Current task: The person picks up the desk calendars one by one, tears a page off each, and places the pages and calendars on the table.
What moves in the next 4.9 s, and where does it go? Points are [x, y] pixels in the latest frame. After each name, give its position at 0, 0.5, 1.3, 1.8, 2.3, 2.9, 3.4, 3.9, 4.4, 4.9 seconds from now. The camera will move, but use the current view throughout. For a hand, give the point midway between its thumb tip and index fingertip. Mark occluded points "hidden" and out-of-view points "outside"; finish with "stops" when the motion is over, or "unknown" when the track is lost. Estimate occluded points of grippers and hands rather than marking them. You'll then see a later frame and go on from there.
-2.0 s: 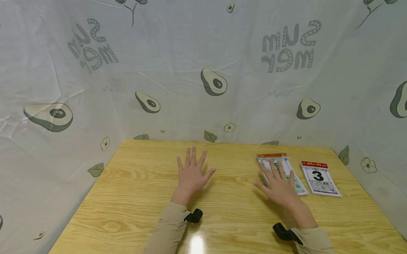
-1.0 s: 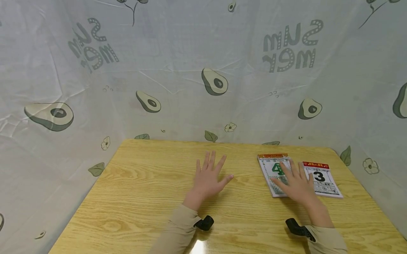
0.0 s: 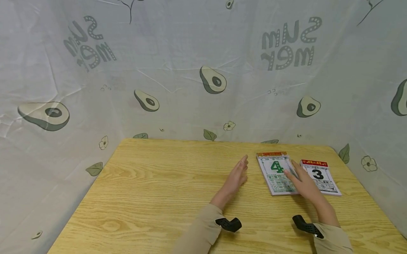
left hand: [249, 158] [252, 161] [255, 164] unknown
right hand: [292, 164] [297, 164] [302, 165] [306, 164] [301, 168] [301, 168] [298, 167] [296, 170] [294, 168] [295, 163]

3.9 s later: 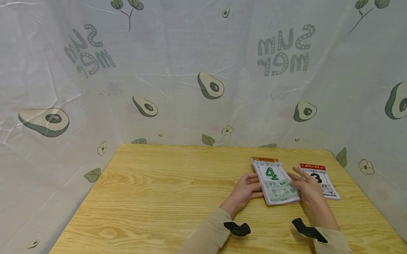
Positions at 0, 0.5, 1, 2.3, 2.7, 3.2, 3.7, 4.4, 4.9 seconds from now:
green-print tear-off calendar: [275, 181] [273, 181] [271, 175] [263, 170] [260, 170] [255, 170] [248, 171] [244, 170] [243, 169]
left hand: [264, 179] [262, 180] [259, 176] [249, 169] [245, 169] [241, 166] [236, 161] [232, 159] [230, 157]
right hand: [295, 174] [292, 172] [292, 167] [281, 166] [279, 166] [276, 166] [269, 168] [262, 168] [255, 169]

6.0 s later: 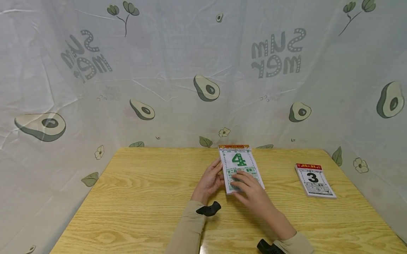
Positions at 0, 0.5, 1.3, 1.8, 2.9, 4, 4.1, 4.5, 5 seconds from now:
green-print tear-off calendar: [240, 169] [240, 169] [241, 169] [241, 169] [241, 170] [243, 174] [244, 174] stops
calendar page with green 4: hidden hidden [241, 169] [240, 169] [242, 167] [252, 168] [253, 168] [256, 168] [259, 164]
right hand: [235, 189] [235, 190] [237, 188] [239, 188] [248, 177] [268, 166] [269, 165] [274, 162] [276, 155]

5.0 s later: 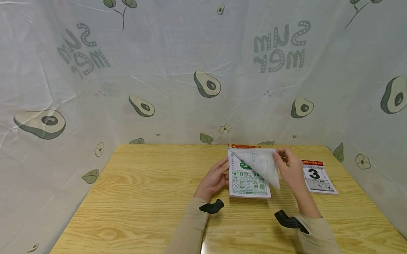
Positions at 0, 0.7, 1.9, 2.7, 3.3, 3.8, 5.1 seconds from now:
calendar page with green 4: [261, 162] [262, 157] [263, 155] [263, 155] [263, 155] [260, 151] [271, 151]
right hand: [278, 152] [278, 144] [278, 140] [278, 141] [278, 141] [283, 140] [297, 138]

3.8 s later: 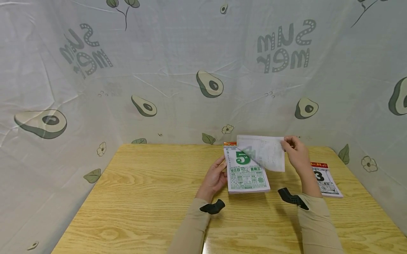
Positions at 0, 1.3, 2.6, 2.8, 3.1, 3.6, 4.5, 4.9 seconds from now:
green-print tear-off calendar: [245, 168] [246, 173] [248, 179] [247, 178] [248, 180] [248, 179] [243, 172] [243, 172]
calendar page with green 4: [263, 152] [275, 152] [273, 154] [274, 153] [274, 153] [273, 153] [279, 150] [278, 149]
left hand: [231, 157] [234, 160] [238, 163] [238, 163] [238, 164] [238, 164] [231, 159] [231, 159]
right hand: [286, 142] [301, 139] [295, 139] [295, 139] [297, 139] [297, 140] [305, 140] [306, 140]

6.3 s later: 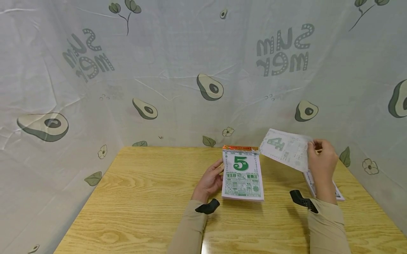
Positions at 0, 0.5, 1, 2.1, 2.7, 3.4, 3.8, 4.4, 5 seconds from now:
green-print tear-off calendar: [242, 173] [237, 169] [236, 168] [216, 164] [203, 164] [188, 165] [182, 168] [175, 169] [169, 171]
calendar page with green 4: [285, 149] [294, 147] [288, 148] [272, 151] [265, 154] [254, 157] [246, 160] [237, 162] [228, 164]
left hand: [229, 160] [225, 158] [223, 157] [203, 154] [191, 155] [176, 157] [171, 159] [164, 160] [158, 162]
right hand: [317, 142] [314, 141] [309, 140] [290, 141] [281, 143] [268, 147] [258, 150] [249, 154] [239, 160]

